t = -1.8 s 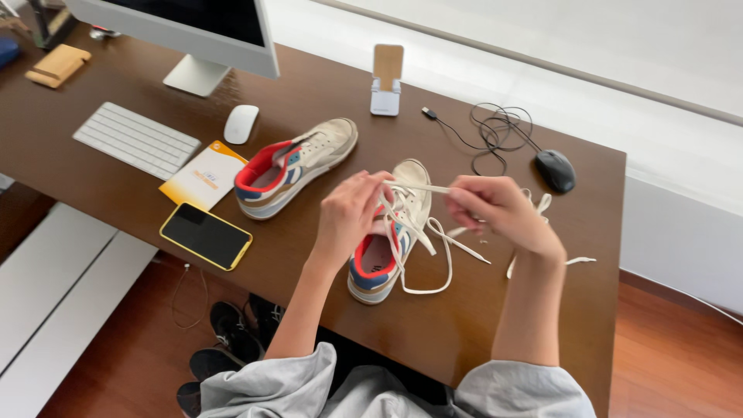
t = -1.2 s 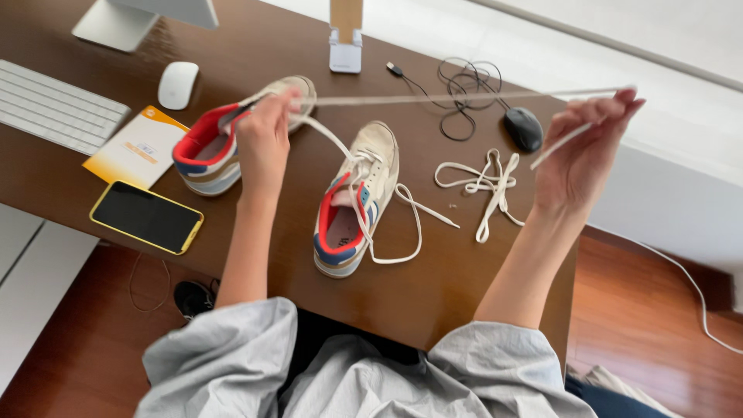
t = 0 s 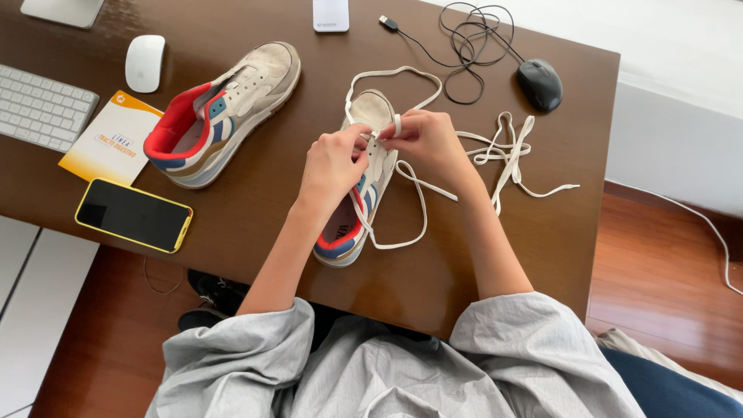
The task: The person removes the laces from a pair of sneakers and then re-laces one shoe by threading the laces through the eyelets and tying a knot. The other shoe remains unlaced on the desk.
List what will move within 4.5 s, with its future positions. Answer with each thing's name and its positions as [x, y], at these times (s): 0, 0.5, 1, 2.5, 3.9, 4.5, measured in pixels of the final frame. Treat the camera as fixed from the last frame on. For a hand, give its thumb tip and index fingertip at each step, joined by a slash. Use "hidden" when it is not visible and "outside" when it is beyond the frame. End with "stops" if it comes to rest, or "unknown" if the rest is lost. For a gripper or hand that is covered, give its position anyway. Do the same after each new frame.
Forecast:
beige sneaker with red lining: [361, 183] [358, 184] [358, 187] [352, 189] [356, 193] [346, 184]
white shoelace: [374, 136] [378, 132] [376, 141] [373, 141] [379, 139] [353, 144]
left hand: [364, 158]/[370, 132] [363, 152]/[366, 127] [362, 151]/[367, 130] [357, 156]/[368, 134] [358, 149]/[374, 108] [248, 132]/[238, 83]
right hand: [387, 145]/[383, 133] [395, 128]/[386, 122] [386, 151]/[382, 136] [383, 146]/[381, 138] [363, 154]/[367, 141] [372, 140]/[369, 134]

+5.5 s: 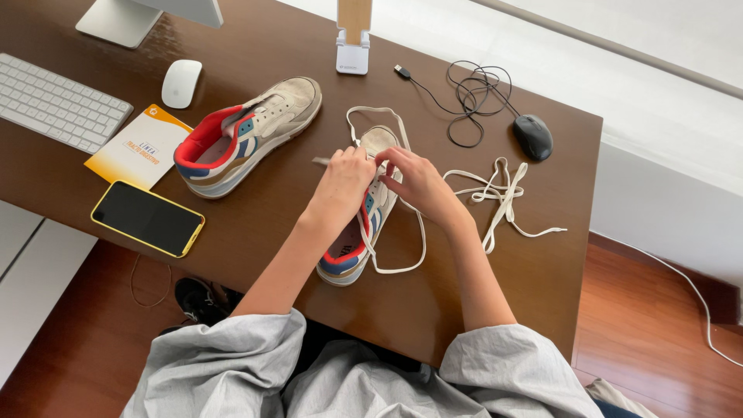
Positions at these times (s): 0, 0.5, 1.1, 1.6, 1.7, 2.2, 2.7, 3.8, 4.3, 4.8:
beige sneaker with red lining: [363, 207] [359, 201] [356, 206] [356, 206] [356, 206] [361, 204] [394, 196] [393, 190] stops
white shoelace: [378, 172] [368, 166] [370, 173] [366, 173] [367, 172] [358, 167] [367, 186] [376, 184] [411, 183] [372, 185]
left hand: [362, 173]/[364, 173] [320, 154]/[329, 143] [335, 146]/[341, 134] [351, 144]/[360, 131] [345, 145]/[353, 136] [331, 125]/[343, 127] [332, 142]/[334, 123] [380, 178]/[380, 173] [377, 176]/[376, 171] [348, 156]/[347, 150]
right hand: [382, 182]/[379, 163] [381, 175]/[380, 166] [409, 155]/[407, 145] [396, 158]/[390, 145] [395, 162]/[393, 148] [377, 235]/[359, 189] [413, 179]/[413, 168] [380, 193]/[382, 190] [464, 193]/[464, 184] [395, 190]/[407, 187]

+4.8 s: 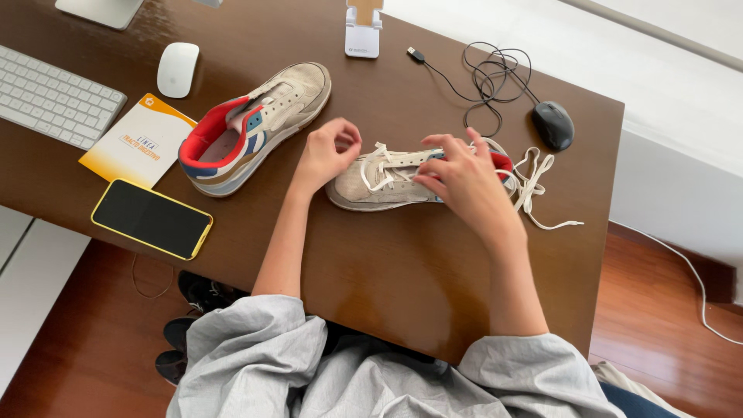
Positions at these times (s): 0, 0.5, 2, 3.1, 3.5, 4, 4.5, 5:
white shoelace: [389, 175] [389, 171] [414, 171] [434, 194] [407, 170] [395, 168] [402, 178] [419, 207]
left hand: [360, 144]/[358, 138] [383, 173]/[381, 154] [384, 163]/[383, 151] [383, 163]/[390, 154] [379, 177]/[386, 149] [380, 198]/[396, 151] [377, 197]/[394, 152] [371, 163]/[368, 135]
right hand: [414, 180]/[425, 177] [425, 176]/[418, 175] [438, 174]/[437, 175] [474, 219]/[468, 218] [413, 178]/[425, 164] [417, 173]/[414, 171] [426, 200]/[414, 189] [421, 210]/[418, 206]

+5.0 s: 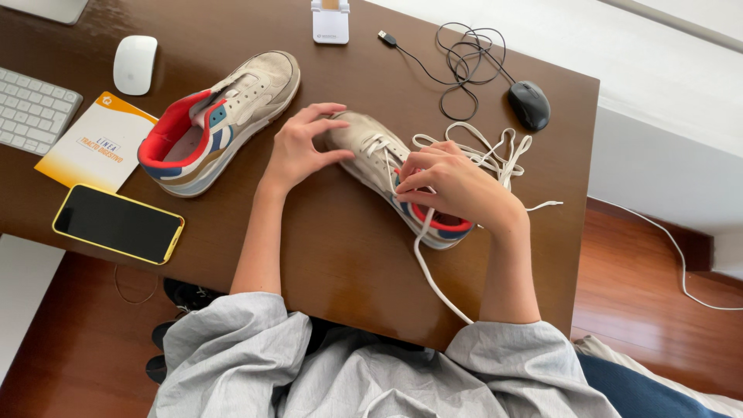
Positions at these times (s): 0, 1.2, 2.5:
beige sneaker with red lining: [395, 176] [400, 174] [404, 138]
white shoelace: [401, 197] [421, 194] [403, 180]
left hand: [350, 154]/[345, 125] [382, 169]/[372, 163] [371, 172]/[366, 168]
right hand: [403, 201]/[400, 197] [451, 152]/[443, 150] [413, 133]/[415, 114]

